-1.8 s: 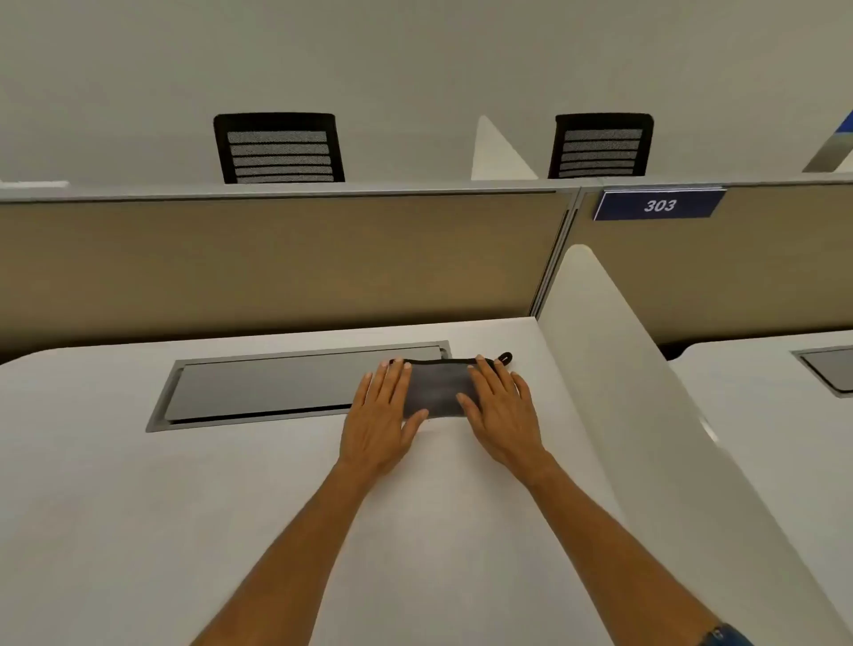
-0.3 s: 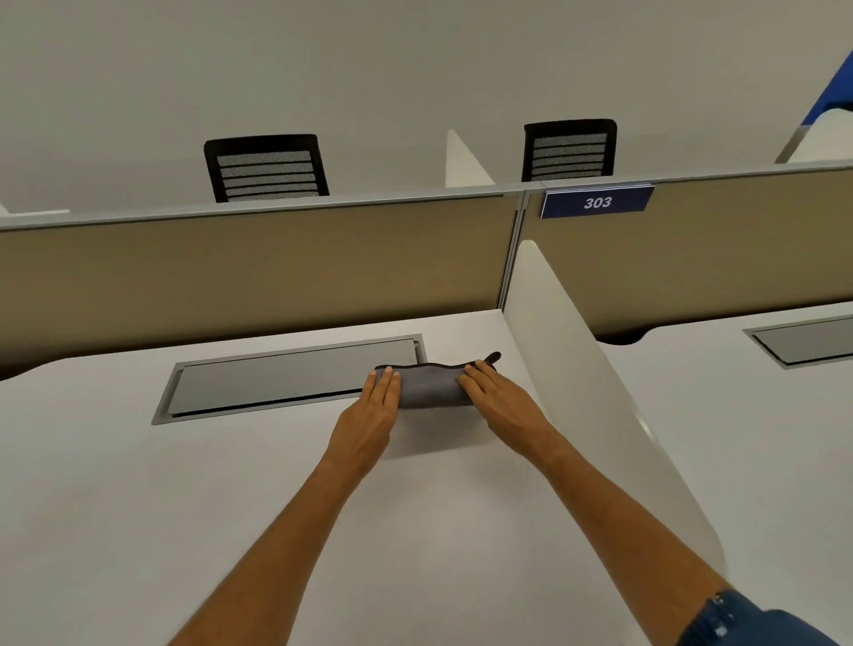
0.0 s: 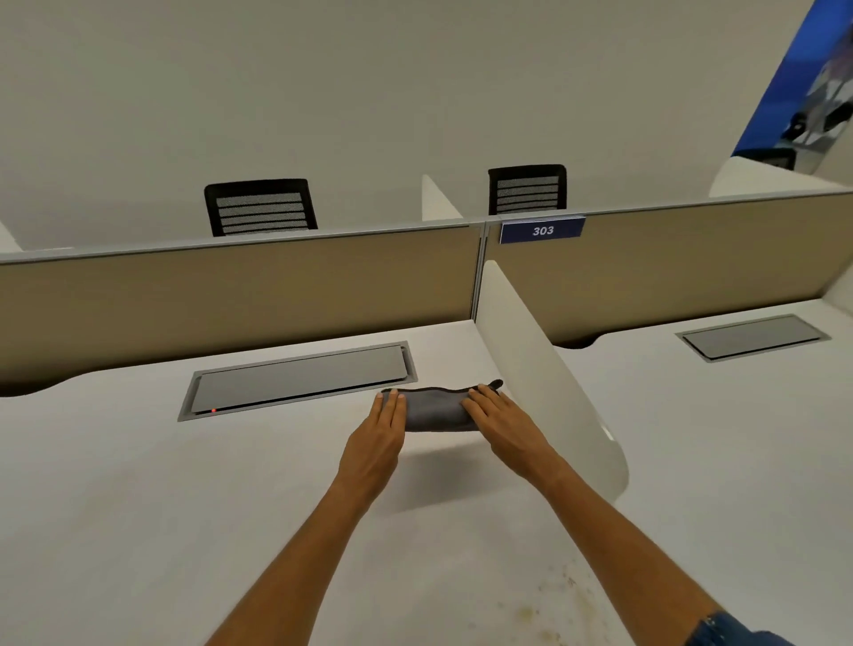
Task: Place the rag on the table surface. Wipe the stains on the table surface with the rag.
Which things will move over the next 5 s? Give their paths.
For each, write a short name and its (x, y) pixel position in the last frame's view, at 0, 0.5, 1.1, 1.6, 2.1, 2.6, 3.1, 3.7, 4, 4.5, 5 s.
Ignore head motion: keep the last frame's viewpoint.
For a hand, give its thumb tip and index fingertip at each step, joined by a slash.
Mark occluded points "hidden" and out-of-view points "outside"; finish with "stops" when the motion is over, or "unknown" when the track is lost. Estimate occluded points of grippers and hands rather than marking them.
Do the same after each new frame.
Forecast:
folded gray rag: (437, 409) (481, 517) (522, 590) (515, 596) (546, 583) outside outside outside outside outside outside
left hand: (377, 479)/(389, 422) (419, 601)/(431, 536) (470, 638)/(473, 575) (344, 596)/(326, 545) (341, 591)/(327, 545) (341, 595)/(326, 546) (342, 597)/(326, 546) (328, 603)/(323, 550) stops
right hand: (498, 453)/(475, 414) (565, 562)/(531, 521) (602, 641)/(554, 581) (519, 638)/(480, 584) (543, 610)/(518, 566) outside/(566, 618) outside outside outside outside outside

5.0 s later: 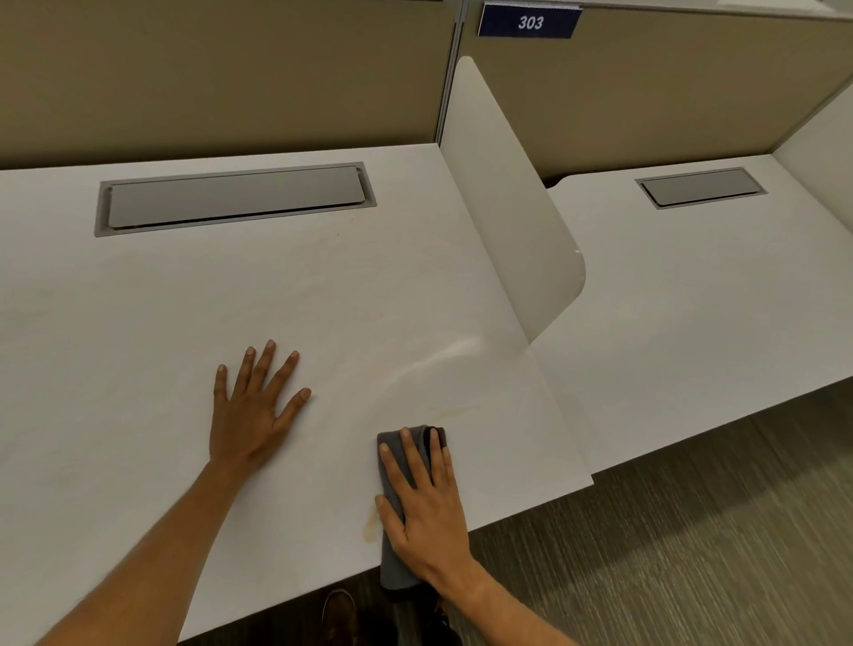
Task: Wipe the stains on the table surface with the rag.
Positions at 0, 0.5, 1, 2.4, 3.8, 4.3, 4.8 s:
folded gray rag: (412, 506) (369, 484) (423, 411) (368, 535) (538, 422) (547, 465) (566, 505)
left hand: (300, 393)/(289, 355) (297, 393)/(287, 354) (296, 392)/(289, 354) (295, 391)/(289, 354) (288, 388)/(281, 354) (292, 390)/(282, 356) (316, 383)/(290, 355)
right hand: (380, 496)/(391, 442) (340, 466)/(338, 420) (403, 397)/(392, 361) (340, 526)/(340, 477) (524, 397)/(525, 366) (523, 443)/(541, 405) (553, 486)/(559, 441)

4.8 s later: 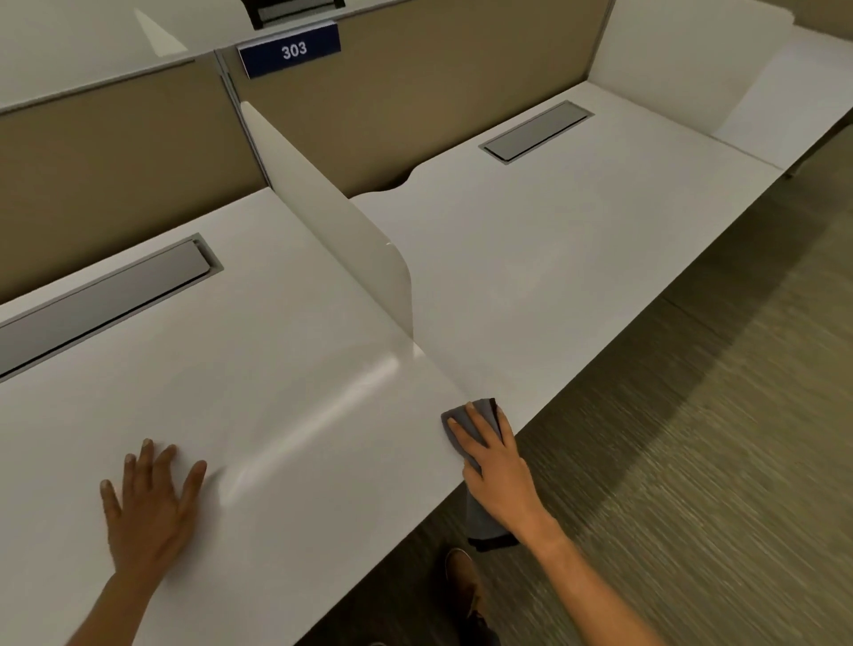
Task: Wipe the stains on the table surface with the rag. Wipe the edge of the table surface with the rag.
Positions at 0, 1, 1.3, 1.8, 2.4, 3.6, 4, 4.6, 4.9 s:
folded gray rag: (481, 472) (548, 402) (491, 366) (458, 370) (476, 400) (559, 523) (489, 504) (432, 529) (397, 571)
left hand: (198, 469)/(171, 452) (353, 318)/(330, 296) (350, 316)/(326, 303) (347, 317)/(324, 299) (347, 318)/(323, 301) (352, 318)/(330, 300) (353, 345)/(344, 319) (371, 368)/(363, 337) (371, 368)/(363, 338)
right hand: (466, 459)/(454, 416) (532, 378)/(521, 346) (476, 348)/(463, 322) (437, 348)/(426, 329) (457, 385)/(446, 355) (542, 488)/(542, 451) (495, 476)/(519, 452) (443, 499)/(478, 475) (405, 543)/(439, 512)

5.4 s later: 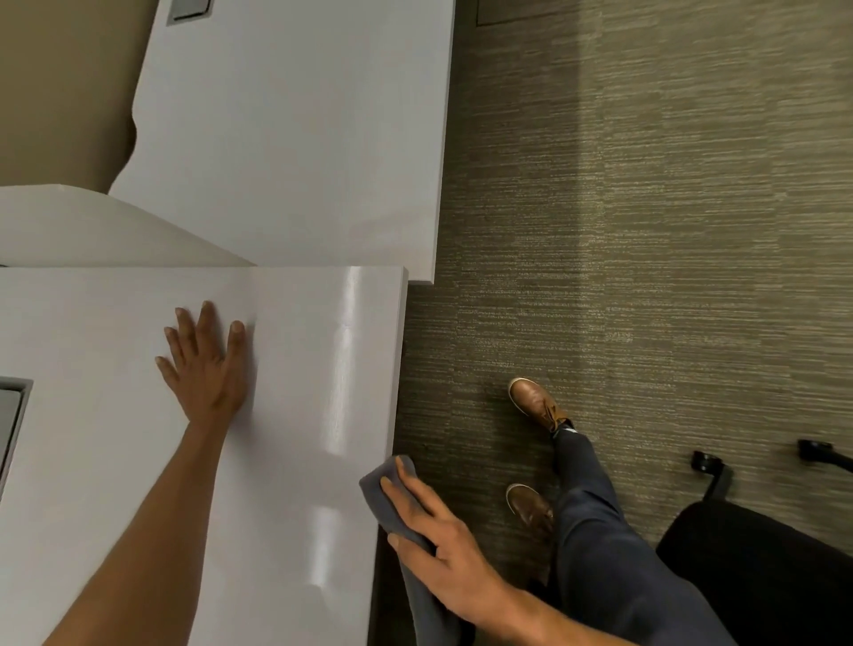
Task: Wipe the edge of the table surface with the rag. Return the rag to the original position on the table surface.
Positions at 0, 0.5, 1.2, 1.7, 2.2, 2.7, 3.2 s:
folded gray rag: (418, 554) (450, 587) (371, 385) (90, 363) outside outside (10, 377)
left hand: (234, 328)/(207, 309) (225, 327)/(207, 310) (182, 431)/(179, 399) (201, 430)/(192, 446) outside outside outside
right hand: (393, 531)/(385, 475) (443, 578)/(402, 555) (326, 374)/(294, 301) outside/(56, 248) outside outside outside/(24, 321)

